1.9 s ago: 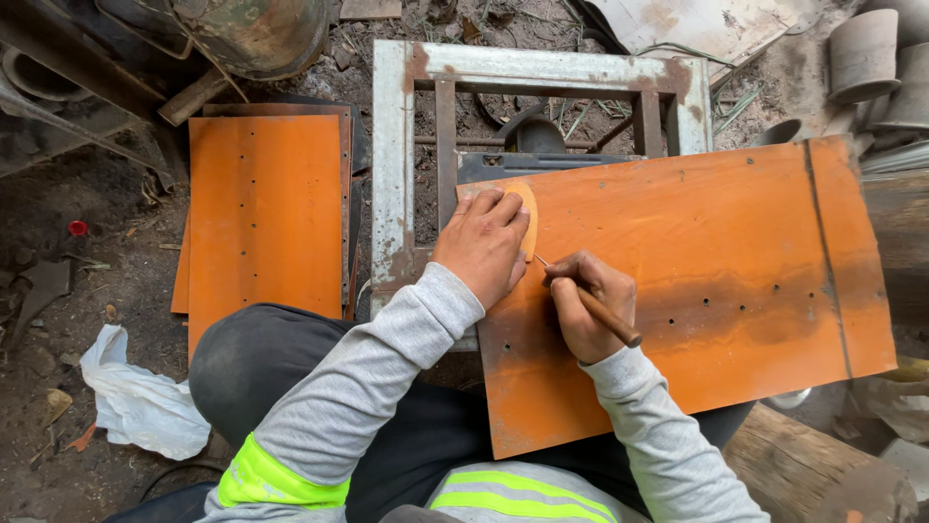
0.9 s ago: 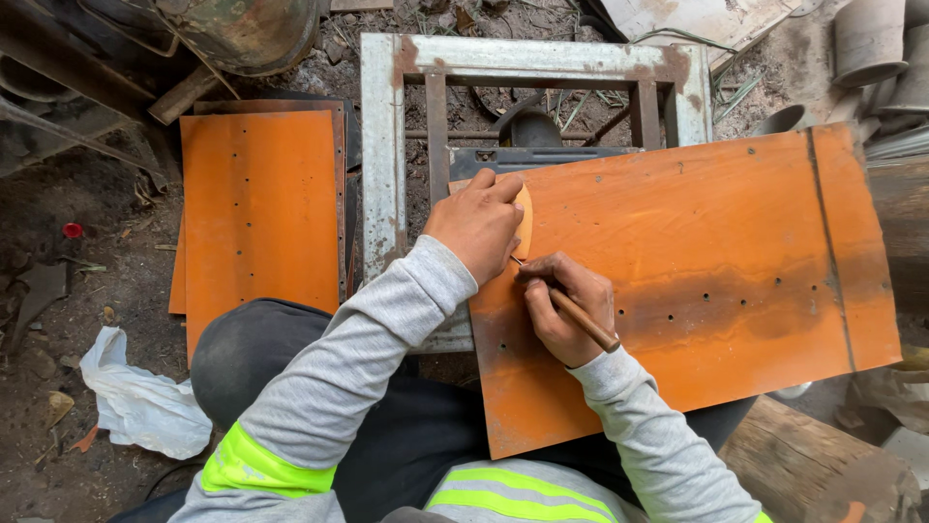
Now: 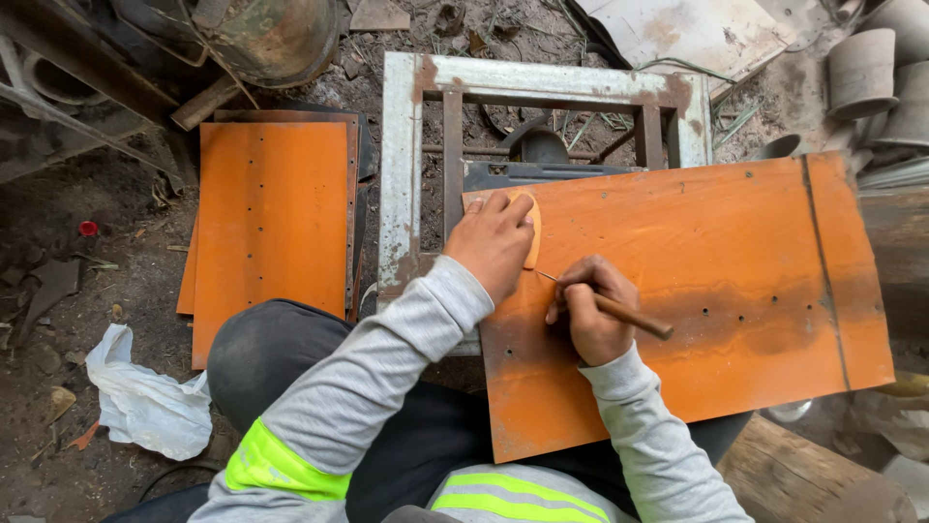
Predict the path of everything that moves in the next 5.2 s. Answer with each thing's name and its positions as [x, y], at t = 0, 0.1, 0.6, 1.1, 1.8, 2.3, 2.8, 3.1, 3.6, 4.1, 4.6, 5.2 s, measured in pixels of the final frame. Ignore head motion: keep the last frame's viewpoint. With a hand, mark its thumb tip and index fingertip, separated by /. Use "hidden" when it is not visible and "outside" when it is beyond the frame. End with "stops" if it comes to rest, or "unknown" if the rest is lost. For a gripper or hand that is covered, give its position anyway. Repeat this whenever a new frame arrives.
small curved orange template: [534, 227] [530, 212] [507, 196] [508, 193] [527, 209] [527, 216] [521, 218] [522, 220] [526, 226] [529, 218] [527, 227] [528, 227]
awl with a brown handle: [607, 305] [639, 290] [548, 127] [538, 124] [664, 200] [577, 182] [550, 175] [546, 172] [529, 165] [639, 230] [521, 212] [550, 220]
left hand: [511, 245]/[521, 228] [519, 251]/[518, 236] [533, 249]/[527, 229] [532, 246]/[524, 223] [523, 254]/[522, 214] [531, 258]/[503, 183] [528, 261]/[498, 180] [530, 263]/[496, 181] [532, 268]/[496, 182] [529, 258]/[499, 184] [525, 262]/[553, 195] [522, 264]/[514, 200]
right hand: [575, 284]/[566, 285] [592, 268]/[585, 269] [506, 150]/[518, 173] [499, 152]/[525, 169] [610, 190]/[609, 193] [536, 204]/[547, 219] [520, 193]/[534, 216] [517, 196]/[535, 213] [510, 188]/[521, 185] [583, 223]/[576, 234] [542, 250]/[561, 247] [558, 256]/[567, 252]

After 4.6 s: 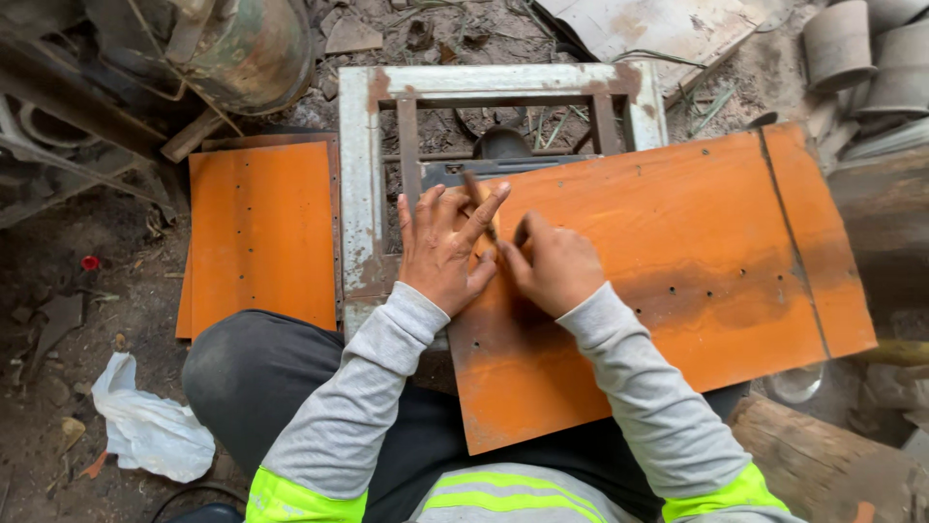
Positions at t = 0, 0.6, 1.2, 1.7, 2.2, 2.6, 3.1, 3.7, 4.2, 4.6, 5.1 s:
large orange sheet with holes and a dark stain: [650, 283] [650, 283] [650, 283] [650, 283] [650, 283] [650, 283] [650, 283] [650, 283] [650, 283] [671, 282] [627, 286]
small curved orange template: [483, 221] [486, 221] [493, 203] [485, 201] [480, 192] [473, 187] [481, 189] [489, 216] [444, 233] [426, 271] [432, 331]
awl with a brown handle: [480, 208] [508, 212] [539, 241] [538, 264] [534, 246] [525, 239] [531, 242] [539, 240] [615, 207] [738, 232] [819, 212]
left hand: [489, 257]/[502, 187] [486, 259]/[468, 196] [526, 276]/[546, 245] [529, 266]/[538, 244] [533, 251]/[531, 235] [524, 246]/[522, 231] [528, 252]/[530, 232] [491, 243]/[489, 189] [453, 245]/[435, 198] [439, 282]/[415, 245] [442, 322]/[431, 303]
right hand: [504, 243]/[524, 239] [519, 248]/[529, 243] [553, 280]/[562, 278] [573, 314]/[589, 277] [580, 338]/[615, 297] [584, 345]/[600, 322] [598, 340]/[609, 317] [546, 264]/[557, 251] [599, 223]/[597, 232] [731, 214]/[708, 212] [808, 218]/[808, 217]

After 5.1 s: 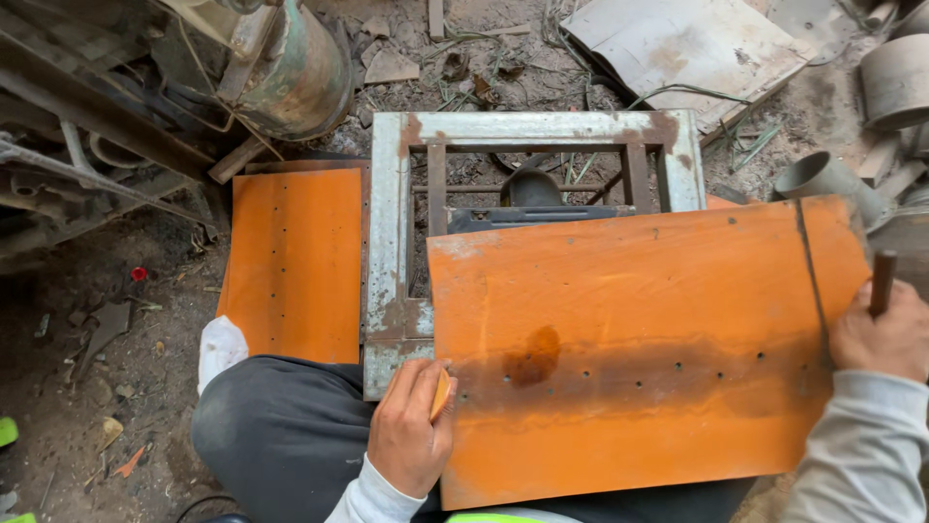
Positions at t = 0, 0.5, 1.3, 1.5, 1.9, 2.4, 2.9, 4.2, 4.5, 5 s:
small curved orange template: [440, 392] [447, 308] [508, 257] [508, 261] [513, 274] [525, 281] [524, 282] [531, 269] [528, 274] [523, 277]
awl with a brown handle: [881, 288] [846, 330] [684, 349] [563, 331] [537, 336] [536, 353] [536, 349] [542, 340] [537, 343] [534, 346]
left hand: [451, 384]/[441, 363] [422, 338]/[442, 303] [479, 239]/[501, 196] [493, 246]/[503, 212] [495, 244]/[510, 234] [490, 238]/[500, 235] [481, 239]/[506, 233] [465, 219]/[488, 211] [484, 241]/[510, 234] [485, 244]/[509, 239]
right hand: [868, 294]/[867, 292] [807, 291]/[781, 284] [635, 291]/[591, 276] [537, 272]/[532, 262] [520, 315]/[523, 286] [521, 324]/[525, 304] [514, 327]/[519, 308] [531, 317]/[530, 289] [524, 322]/[524, 293] [521, 323]/[519, 295]

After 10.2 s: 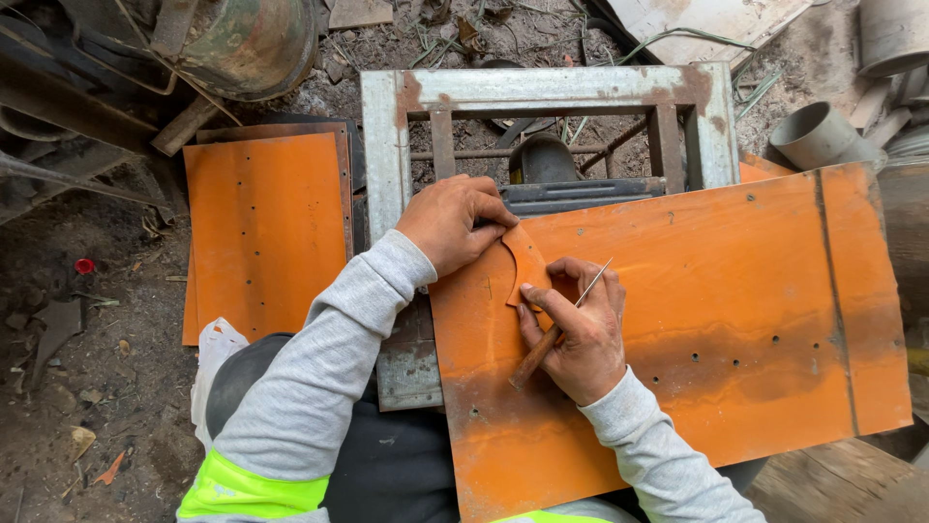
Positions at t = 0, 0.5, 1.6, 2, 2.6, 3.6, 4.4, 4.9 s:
left hand: [503, 230]/[510, 224] [503, 231]/[510, 223] [503, 230]/[510, 226] [502, 230]/[508, 226] [479, 197]/[504, 181] [362, 216]/[371, 202] [439, 233]/[450, 205] [511, 297]/[522, 260]

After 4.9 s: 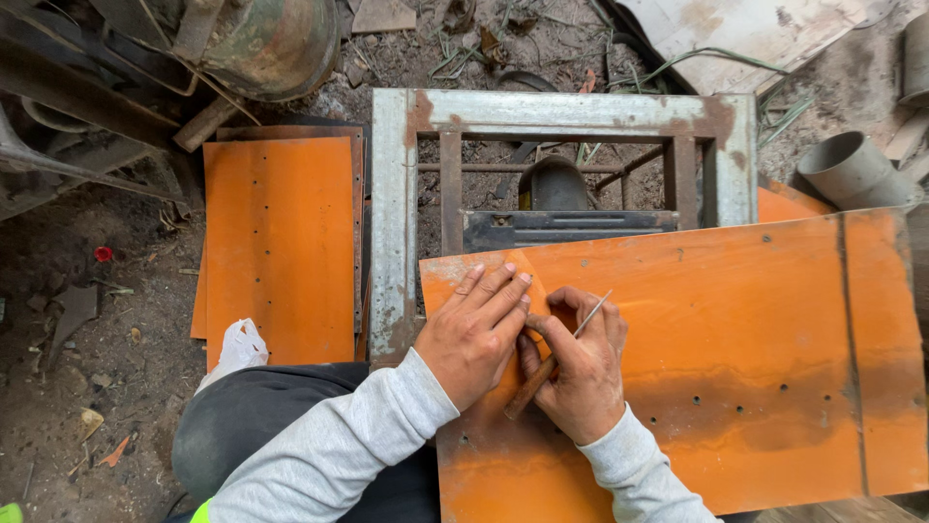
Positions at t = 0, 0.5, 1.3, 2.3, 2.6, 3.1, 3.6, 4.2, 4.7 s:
awl with a brown handle: [549, 365] [609, 275] [595, 274] [596, 289] [609, 324] [605, 401] [594, 426] [571, 400] [582, 395]
right hand: [527, 343]/[531, 316] [563, 259]/[556, 254] [553, 258]/[542, 256] [559, 270]/[546, 270] [573, 299]/[558, 296] [576, 357]/[561, 349] [567, 386]/[552, 378] [534, 371]/[520, 361] [548, 365]/[540, 360]

